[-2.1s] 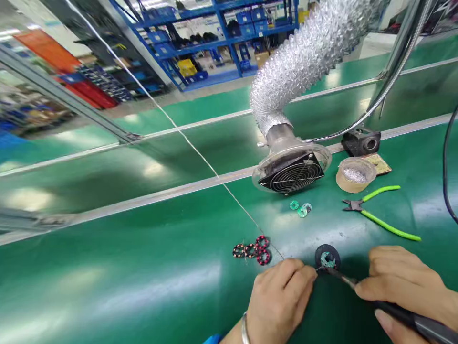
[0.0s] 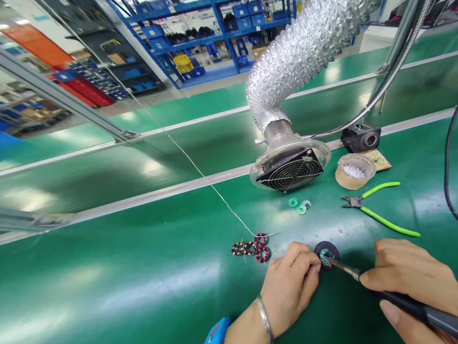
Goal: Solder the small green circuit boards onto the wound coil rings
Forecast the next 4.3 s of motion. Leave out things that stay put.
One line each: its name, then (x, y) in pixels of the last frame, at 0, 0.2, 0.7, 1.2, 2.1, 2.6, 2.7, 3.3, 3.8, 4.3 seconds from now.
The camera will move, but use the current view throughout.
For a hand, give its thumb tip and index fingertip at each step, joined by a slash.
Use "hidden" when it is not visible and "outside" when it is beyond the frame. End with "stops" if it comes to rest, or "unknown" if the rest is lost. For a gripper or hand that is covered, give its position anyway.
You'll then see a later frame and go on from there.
soldering iron: (397, 299) (395, 285) (367, 276) (357, 275) (377, 280) (392, 297) (391, 297) (393, 294) (405, 301) (362, 272)
left hand: (312, 266)/(320, 266) (312, 265)/(319, 267) (310, 265)/(318, 269) (319, 266)/(320, 276) (319, 267)/(316, 276) (316, 264)/(317, 274) (316, 264)/(317, 275) (315, 263)/(316, 274) (322, 278)/(318, 260) (326, 273)/(326, 253)
right hand: (385, 294)/(366, 296) (379, 281)/(357, 269) (342, 255)/(326, 257) (335, 258)/(320, 258) (353, 268)/(329, 254) (375, 288)/(358, 290) (373, 285)/(356, 290) (382, 289)/(367, 290) (364, 255)/(348, 247) (339, 259)/(323, 253)

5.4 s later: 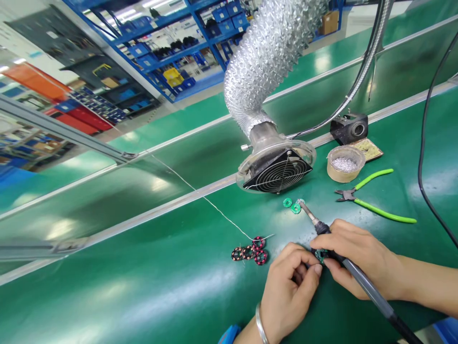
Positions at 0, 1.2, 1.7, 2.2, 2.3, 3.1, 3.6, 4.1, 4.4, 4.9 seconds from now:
soldering iron: (349, 267) (379, 290) (379, 291) (370, 269) (356, 267) (359, 260) (352, 264) (357, 256) stops
green circuit board on coil ring: (319, 256) (318, 254) (317, 254) (318, 256) (319, 256) (326, 256) (321, 258) (322, 259) (318, 298) (329, 313)
red wound coil ring: (260, 257) (260, 257) (260, 257) (260, 257) (260, 257) (260, 257) (260, 257) (260, 257) (260, 257) (275, 256)
left hand: (316, 265)/(319, 274) (310, 267)/(314, 275) (310, 269)/(313, 275) (310, 269)/(314, 276) (310, 269)/(315, 276) (317, 262)/(323, 265) (315, 266)/(316, 263) (326, 267)/(329, 265) (326, 311)/(328, 305) (268, 267)/(271, 266)
right hand: (332, 258)/(314, 254) (365, 282)/(346, 286) (368, 283)/(349, 289) (346, 260)/(324, 250) (333, 258)/(315, 249) (339, 259)/(320, 250) (332, 260)/(313, 255) (336, 257)/(319, 255) (338, 253)/(320, 254) (335, 249)/(318, 248)

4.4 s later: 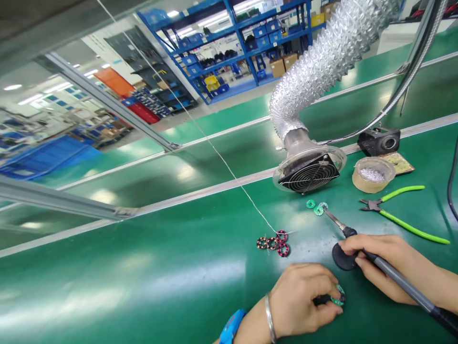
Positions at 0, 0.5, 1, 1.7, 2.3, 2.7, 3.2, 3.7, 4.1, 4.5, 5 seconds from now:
soldering iron: (381, 265) (379, 263) (381, 260) (379, 262) (383, 271) (402, 270) (394, 260) (383, 269) (387, 250) (376, 265) (375, 264)
green circuit board on coil ring: (339, 295) (351, 311) stops
red wound coil ring: (283, 250) (295, 251) (318, 257) (344, 253) (348, 253) (350, 255) (350, 255) (350, 255) (348, 249) (344, 253) hidden
small green circuit board: (318, 210) (318, 210) (318, 210) (318, 210) (318, 210) (318, 210) (329, 224) (340, 246) (354, 239) (344, 253) (346, 254)
left hand: (343, 312)/(346, 306) (288, 260)/(291, 260) (321, 266)/(320, 252) (344, 261)/(342, 251) (332, 262)/(333, 273) (313, 224)/(324, 222) (330, 224)/(329, 221) (342, 246)/(329, 229) (338, 264)/(353, 260) (326, 266)/(338, 265) (334, 255)/(339, 259)
right hand: (360, 257)/(343, 254) (358, 252)/(341, 248) (357, 243)/(344, 239) (357, 244)/(343, 240) (360, 258)/(350, 257) (365, 259)/(368, 259) (360, 246)/(357, 238) (355, 254)/(345, 249) (359, 244)/(353, 233) (349, 264)/(341, 253) (352, 261)/(340, 252)

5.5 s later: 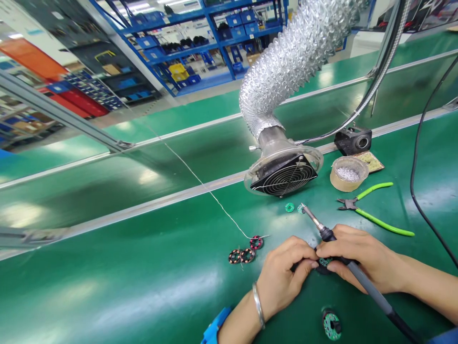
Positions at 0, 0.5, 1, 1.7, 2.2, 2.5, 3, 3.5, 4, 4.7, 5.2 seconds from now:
soldering iron: (354, 269) (353, 271) (356, 271) (357, 269) (355, 270) (361, 282) (375, 274) (365, 277) (358, 281) (394, 302) (386, 304)
right hand: (333, 265)/(319, 259) (333, 264)/(319, 263) (334, 266)/(319, 261) (335, 264)/(322, 262) (335, 266)/(316, 256) (343, 277)/(324, 276) (348, 262)/(331, 255) (342, 263)/(324, 256) (341, 269)/(321, 264) (395, 307)/(369, 289) (374, 298)/(358, 292)

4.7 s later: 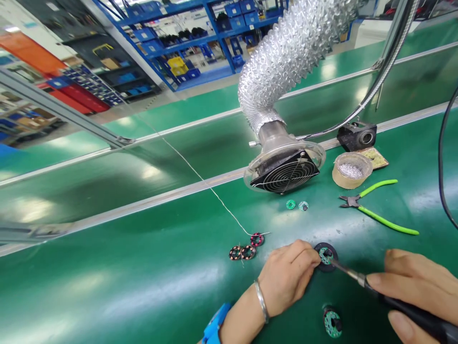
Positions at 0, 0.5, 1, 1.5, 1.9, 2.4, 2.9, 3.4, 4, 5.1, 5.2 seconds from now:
soldering iron: (397, 303) (389, 304) (391, 303) (356, 270) (356, 272) (356, 281) (391, 282) (388, 292) (392, 279) (366, 284) (364, 284)
left hand: (312, 263)/(320, 264) (313, 262)/(320, 264) (313, 261)/(320, 263) (314, 262)/(319, 265) (317, 263)/(320, 267) (316, 265)/(316, 270) (317, 264)/(317, 272) (316, 263)/(317, 270) (316, 264)/(316, 272) (322, 267)/(321, 274) (321, 266)/(320, 274)
right hand: (398, 308)/(372, 289) (376, 298)/(360, 292) (385, 299)/(365, 291) (332, 254)/(313, 251) (333, 254)/(314, 251) (336, 267)/(315, 263) (376, 284)/(352, 269) (371, 285)/(355, 287) (388, 286)/(367, 269) (341, 264)/(322, 265) (341, 265)/(322, 266)

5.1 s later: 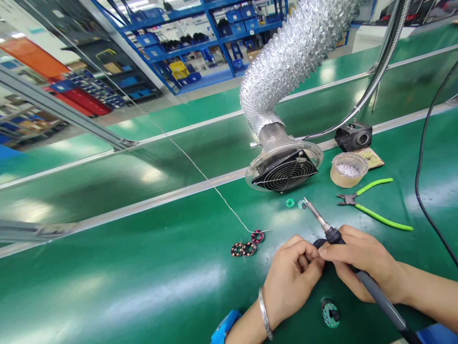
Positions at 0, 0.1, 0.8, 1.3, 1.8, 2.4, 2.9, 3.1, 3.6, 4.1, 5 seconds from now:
soldering iron: (361, 275) (360, 275) (386, 285) (383, 288) (383, 273) (356, 268) (356, 264) (355, 264) (360, 255) (356, 255) (352, 249)
small green circuit board: hidden hidden (326, 252) (326, 252) (327, 252) (325, 253) (326, 254) (324, 255) (326, 253) (318, 294) (205, 175)
left hand: (321, 262)/(320, 269) (320, 261)/(319, 269) (315, 265)/(318, 271) (316, 266)/(318, 272) (315, 266)/(318, 272) (316, 263)/(318, 265) (320, 263)/(319, 261) (316, 262)/(320, 256) (326, 262)/(330, 259) (312, 312)/(322, 296) (219, 176)/(213, 175)
right hand: (338, 258)/(320, 258) (339, 258)/(321, 259) (376, 283)/(354, 275) (372, 285)/(352, 283) (366, 267)/(346, 254) (335, 257)/(318, 252) (335, 258)/(320, 251) (333, 258)/(317, 252) (343, 251)/(325, 246) (344, 251)/(324, 245) (339, 245)/(324, 237)

